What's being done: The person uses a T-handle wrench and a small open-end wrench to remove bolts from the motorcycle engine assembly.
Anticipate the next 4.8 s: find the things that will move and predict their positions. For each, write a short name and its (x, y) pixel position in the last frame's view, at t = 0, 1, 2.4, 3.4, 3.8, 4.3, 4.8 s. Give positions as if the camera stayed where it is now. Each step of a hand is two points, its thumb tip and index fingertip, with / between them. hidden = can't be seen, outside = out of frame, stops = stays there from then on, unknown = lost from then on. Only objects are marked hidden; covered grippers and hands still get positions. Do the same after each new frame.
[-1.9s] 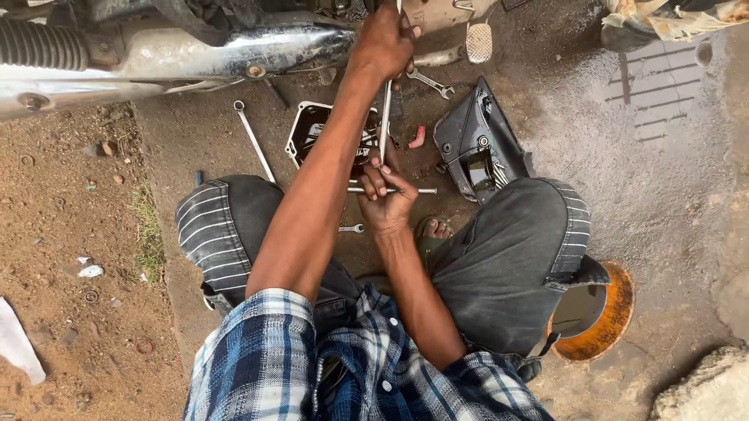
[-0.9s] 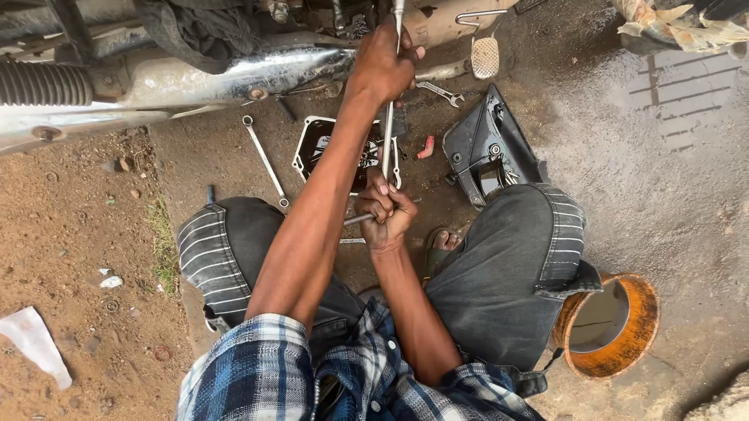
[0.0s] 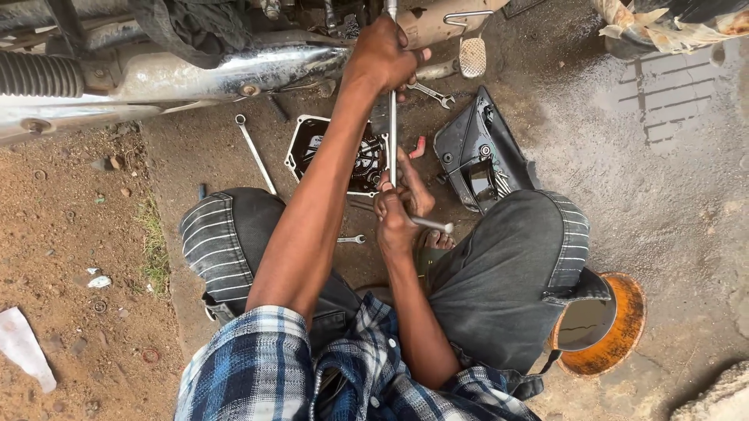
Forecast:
silver T-handle socket wrench: (393, 119) (338, 122) (308, 55) (305, 32) (307, 25) (311, 79) (317, 48)
left hand: (429, 53)/(400, 44) (368, 8)/(374, 25) outside/(357, 6) outside outside/(343, 13) outside/(344, 9) outside/(359, 19)
right hand: (387, 191)/(399, 150) (447, 83)/(444, 58) outside outside outside outside outside

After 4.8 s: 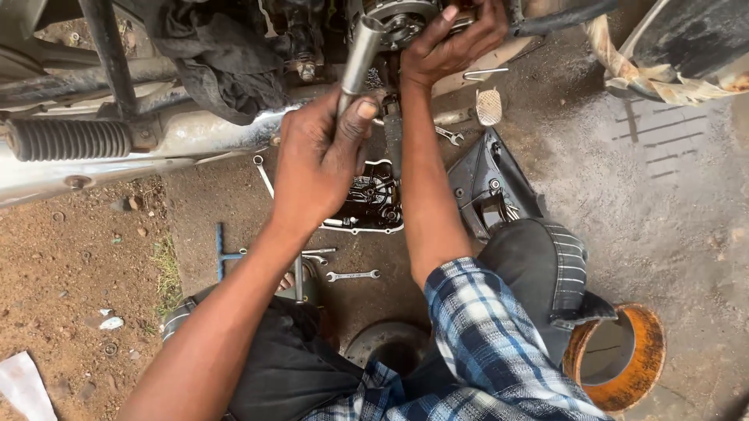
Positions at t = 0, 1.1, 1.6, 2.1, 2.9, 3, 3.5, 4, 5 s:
silver T-handle socket wrench: (328, 158) (320, 181) (356, 171) (394, 153) (403, 160) (404, 164) (399, 145) (388, 184) (369, 187)
left hand: (371, 99)/(369, 125) (367, 85)/(363, 121) (380, 78)/(381, 113) (398, 82)/(405, 93) (425, 181)/(401, 176) (424, 248)/(399, 229) (418, 230)/(405, 234) (429, 235)/(425, 231) (409, 257)/(388, 249)

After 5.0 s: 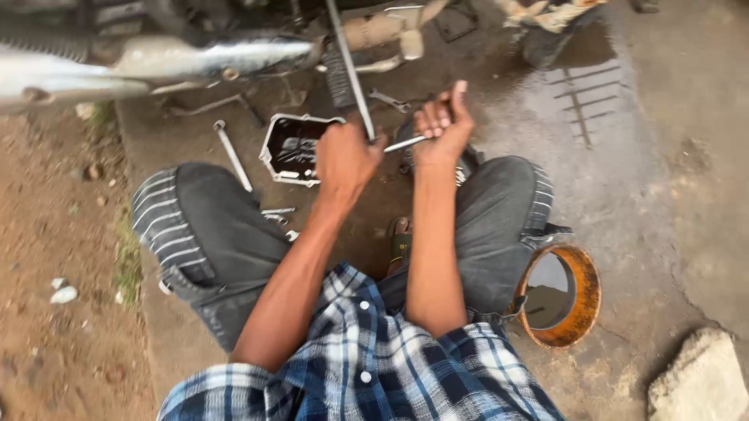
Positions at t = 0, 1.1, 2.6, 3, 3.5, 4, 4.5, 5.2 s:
silver T-handle socket wrench: (349, 64) (362, 93) (339, 71) (341, 66) (322, 65) (357, 73) (357, 74) (352, 77)
left hand: (382, 131)/(365, 129) (388, 174)/(383, 167) (368, 139)/(357, 127) (366, 137)/(364, 120) (347, 110)/(343, 97) (375, 137)/(373, 131) (385, 141)/(374, 116) (375, 123)/(366, 108)
right hand: (469, 82)/(450, 100) (446, 103)/(441, 119) (527, 102)/(477, 82) (488, 80)/(423, 66) (398, 63)/(359, 53) (419, 97)/(413, 94) (444, 71)/(434, 72) (515, 85)/(454, 68)

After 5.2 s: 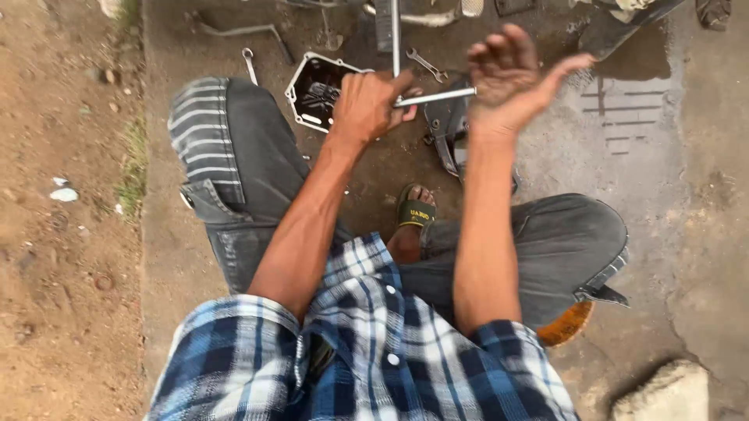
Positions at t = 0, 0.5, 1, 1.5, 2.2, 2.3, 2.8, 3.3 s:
silver T-handle socket wrench: (396, 37) (395, 23) (396, 27) (407, 37) (411, 21) stops
left hand: (413, 97)/(406, 78) (411, 84)/(404, 72) (434, 81)/(434, 83) (421, 143)/(421, 38) (427, 53)/(423, 68) (430, 50)/(428, 65) (423, 50)/(414, 47) (430, 90)/(431, 82)
right hand: (589, 77)/(521, 46) (598, 48)/(514, 22) (312, 131)/(350, 73) (455, 111)/(428, 102) (430, 127)/(433, 124) (442, 138)/(422, 144) (416, 143)/(425, 138) (388, 143)/(420, 109)

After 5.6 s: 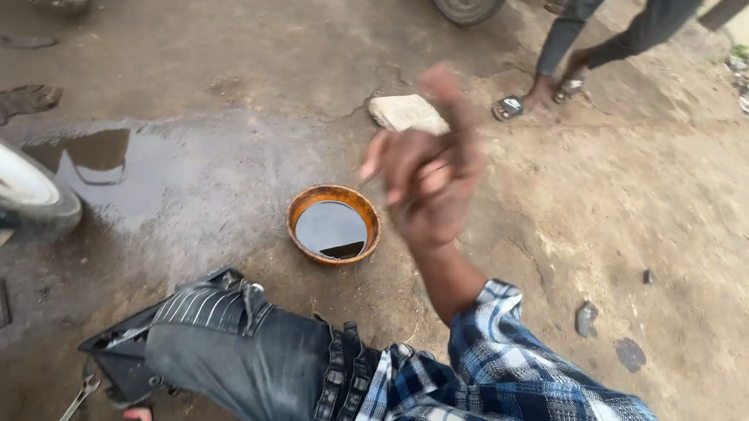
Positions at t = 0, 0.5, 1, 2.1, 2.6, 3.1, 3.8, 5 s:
silver T-handle socket wrench: hidden (39, 419) (11, 402) outside outside outside outside outside
left hand: outside outside outside outside (14, 367)/(7, 363) (2, 379)/outside (40, 360)/(25, 357) outside
right hand: (426, 182)/(421, 113) (105, 368)/(108, 357) (134, 364)/(141, 374) (115, 366)/(122, 371) outside (115, 362)/(103, 335) outside (133, 398)/outside

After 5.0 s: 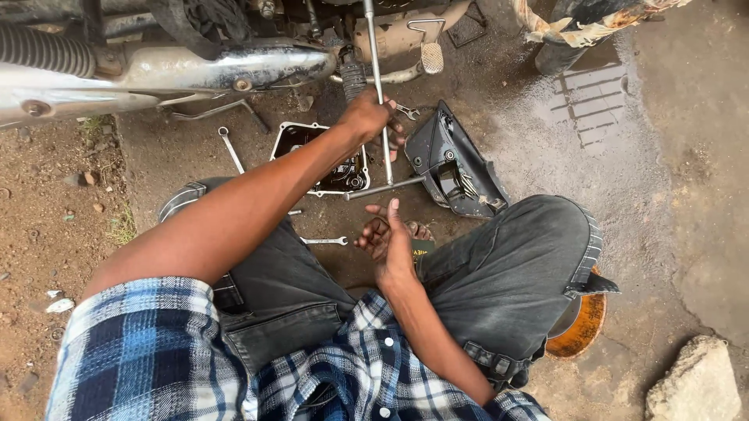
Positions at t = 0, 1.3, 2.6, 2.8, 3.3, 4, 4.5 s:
silver T-handle socket wrench: (379, 94) (374, 106) (348, 115) (348, 114) (359, 115) (360, 111) (362, 107)
left hand: (392, 108)/(391, 100) (381, 106)/(384, 104) (358, 113)/(362, 116) (360, 110)/(362, 111) (368, 108)/(371, 110) (368, 109)/(371, 106) (383, 161)/(377, 145)
right hand: (393, 201)/(369, 212) (407, 187)/(403, 181) (377, 210)/(350, 228) (383, 208)/(353, 224) (386, 190)/(377, 197) (389, 190)/(385, 190) (381, 194)/(401, 170)

